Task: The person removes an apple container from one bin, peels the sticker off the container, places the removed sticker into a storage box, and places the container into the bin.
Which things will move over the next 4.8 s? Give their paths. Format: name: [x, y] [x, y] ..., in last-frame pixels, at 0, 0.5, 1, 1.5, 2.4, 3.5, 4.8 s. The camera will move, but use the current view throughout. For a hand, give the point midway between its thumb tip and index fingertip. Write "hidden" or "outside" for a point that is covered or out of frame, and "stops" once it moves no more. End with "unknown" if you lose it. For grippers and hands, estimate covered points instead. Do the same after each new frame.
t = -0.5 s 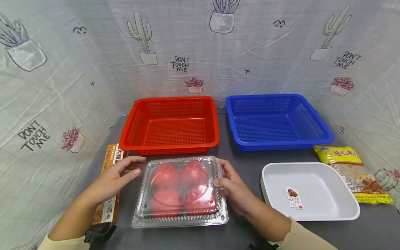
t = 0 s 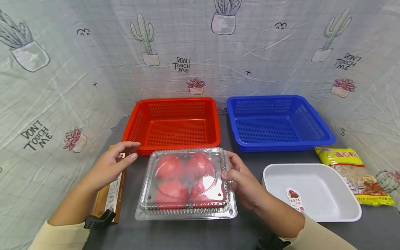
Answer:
clear plastic container of red apples: [186, 183] [191, 169] [193, 154] [197, 130] [173, 104] [166, 113] hidden
left hand: [137, 151] [132, 140] [131, 136] [132, 138] [132, 137] [129, 137] unknown
right hand: [220, 164] [226, 151] [229, 137] [230, 116] [197, 92] [185, 99] unknown

